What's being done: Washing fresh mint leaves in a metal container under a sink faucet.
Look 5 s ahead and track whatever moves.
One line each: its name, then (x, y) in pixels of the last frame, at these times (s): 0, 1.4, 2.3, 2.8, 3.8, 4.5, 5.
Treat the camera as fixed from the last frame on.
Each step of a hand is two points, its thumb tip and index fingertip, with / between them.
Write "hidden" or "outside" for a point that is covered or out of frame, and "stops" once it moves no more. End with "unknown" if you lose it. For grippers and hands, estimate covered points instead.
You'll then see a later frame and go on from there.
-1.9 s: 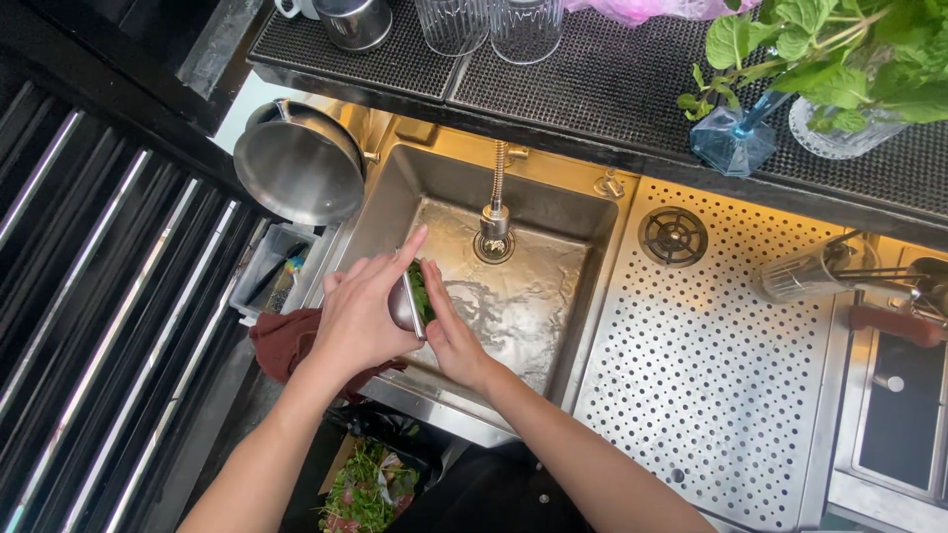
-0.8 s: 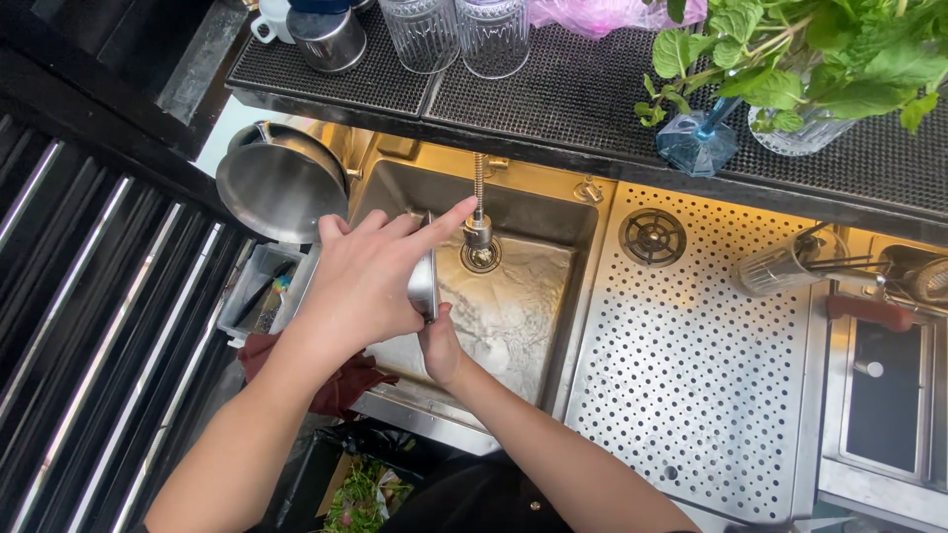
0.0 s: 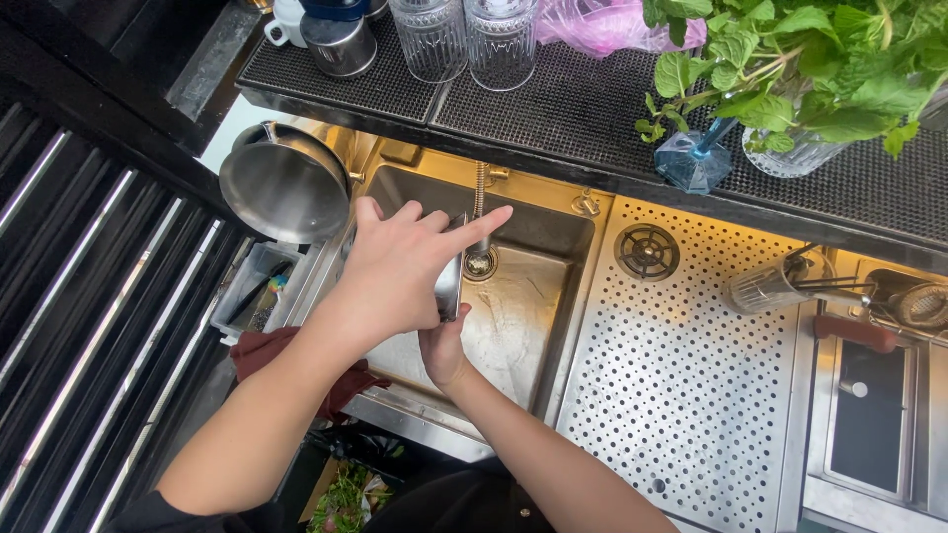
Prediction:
rectangular metal container: (447, 278) (544, 334) (504, 306) (478, 285) (472, 292) (579, 349) (583, 364)
bunch of loose wet mint leaves: hidden (550, 333) hidden hidden (510, 304) (583, 356) (586, 371)
left hand: (452, 316)/(507, 210) (523, 380)/(475, 274) (488, 348)/(464, 247) (453, 327)/(445, 214) (477, 346)/(481, 297) (541, 355)/(579, 350) (556, 357)/(602, 352)
right hand: (468, 308)/(427, 267) (624, 296)/(593, 285) (542, 294)/(502, 287) (492, 259)/(463, 252) (533, 278)/(527, 279) (709, 378)/(687, 347) (760, 371)/(672, 337)

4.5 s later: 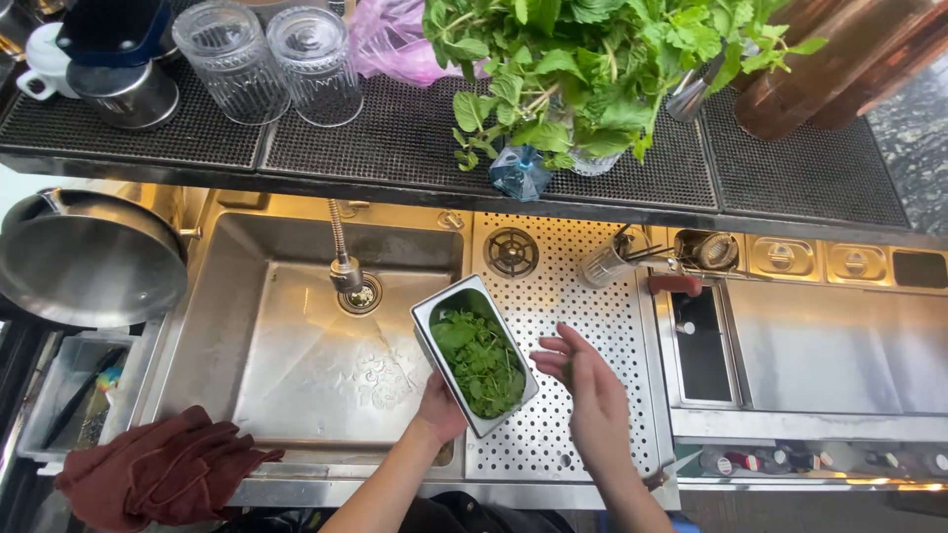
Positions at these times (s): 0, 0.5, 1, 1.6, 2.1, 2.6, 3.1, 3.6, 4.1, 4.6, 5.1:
rectangular metal container: (474, 355) (476, 371) (409, 381) (422, 372) (465, 384) (497, 381) (494, 372) (497, 368) (493, 363) (487, 364) (463, 369)
bunch of loose wet mint leaves: (480, 361) (481, 377) (415, 386) (428, 378) (468, 402) (492, 411) (480, 409) (495, 416) (486, 377) (480, 370) (460, 365)
left hand: (439, 372)/(475, 355) (449, 372)/(492, 354) (381, 387)/(423, 360) (399, 380)/(433, 358) (432, 387)/(480, 364) (459, 380)/(495, 374) (458, 373)/(492, 372) (459, 374)/(489, 369) (453, 367)/(488, 365) (446, 365)/(484, 361) (432, 364)/(475, 347)
right hand: (577, 356)/(557, 331) (611, 339)/(539, 328) (554, 347)/(525, 341) outside (465, 482)/(452, 381) (508, 456)/(471, 353) (486, 429)/(459, 344) (492, 402)/(470, 367) (496, 386)/(473, 340) (486, 384)/(470, 326) (462, 383)/(450, 323)

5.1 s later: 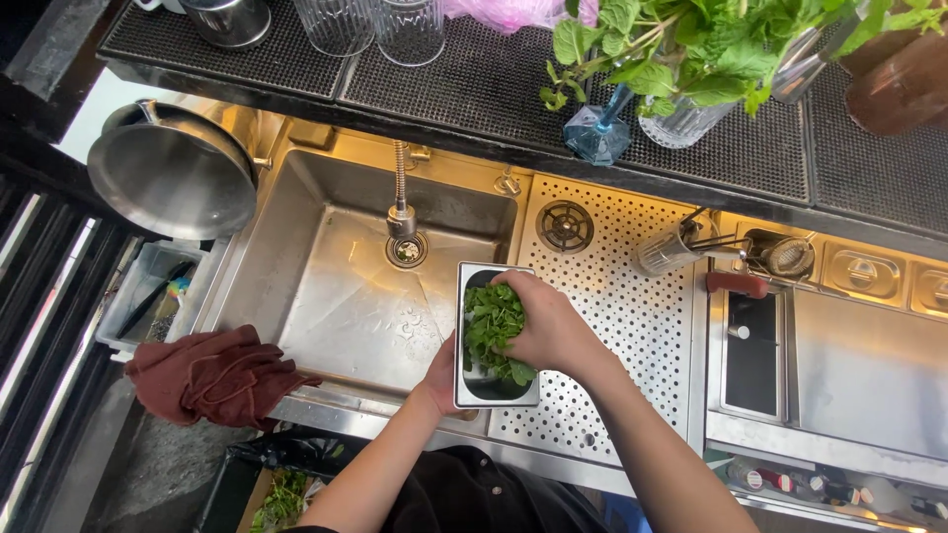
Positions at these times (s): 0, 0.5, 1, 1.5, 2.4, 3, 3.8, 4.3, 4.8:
rectangular metal container: (496, 335) (422, 330) (468, 331) (496, 335) (483, 332) (499, 340) (544, 380) (535, 366) (507, 339)
bunch of loose wet mint leaves: (498, 329) (408, 328) (455, 328) (603, 335) (595, 337) (605, 344) stops
few small mint sprigs: hidden hidden hidden (486, 351) (479, 343) (497, 349) hidden hidden (582, 345)
left hand: (467, 324)/(511, 316) (387, 327)/(429, 303) (429, 329)/(466, 326) (463, 329)/(498, 336) (446, 323)/(494, 328) (466, 329)/(513, 336) (504, 363)/(527, 366) (495, 352)/(522, 361) (474, 331)/(516, 334)
right hand: (496, 346)/(495, 285) (413, 349)/(401, 287) (455, 348)/(452, 289) (603, 345)/(613, 310) (587, 365)/(606, 297) (642, 325)/(645, 323) (558, 404)/(536, 374) (509, 404)/(506, 369) (594, 359)/(600, 342)

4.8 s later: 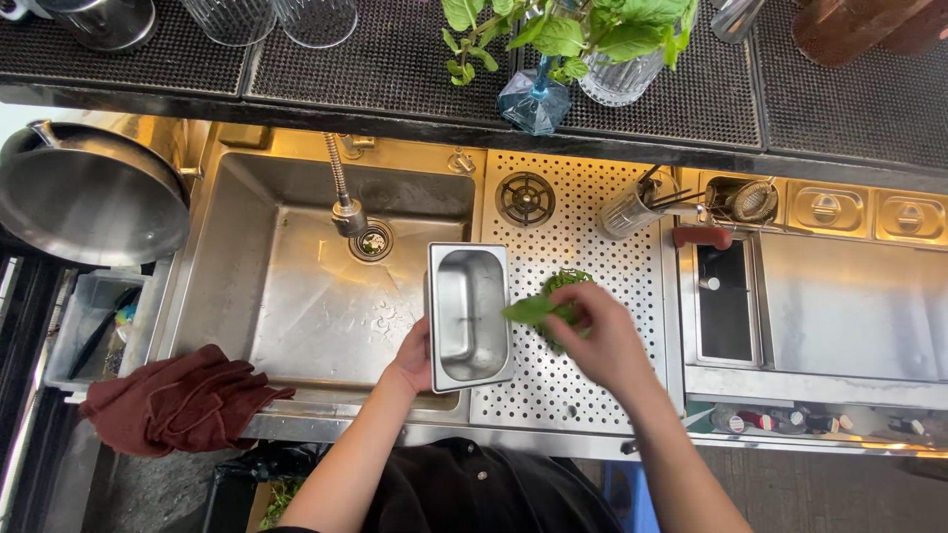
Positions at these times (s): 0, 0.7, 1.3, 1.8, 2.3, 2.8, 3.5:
rectangular metal container: (468, 315) (453, 329) (396, 316) (329, 315) (485, 365) (519, 406) (365, 320)
few small mint sprigs: (536, 311) (568, 294) hidden hidden hidden hidden hidden
left hand: (432, 313)/(477, 310) (413, 324)/(456, 314) (351, 322)/(381, 313) (342, 340)/(295, 306) (462, 396)/(467, 347) (436, 375)/(472, 354) (327, 322)/(338, 306)
right hand: (549, 323)/(554, 305) (577, 313)/(585, 292) (594, 338)/(603, 329) (562, 357)/(569, 348) (502, 430)/(555, 335) (432, 385)/(427, 348) (455, 219)/(452, 210)

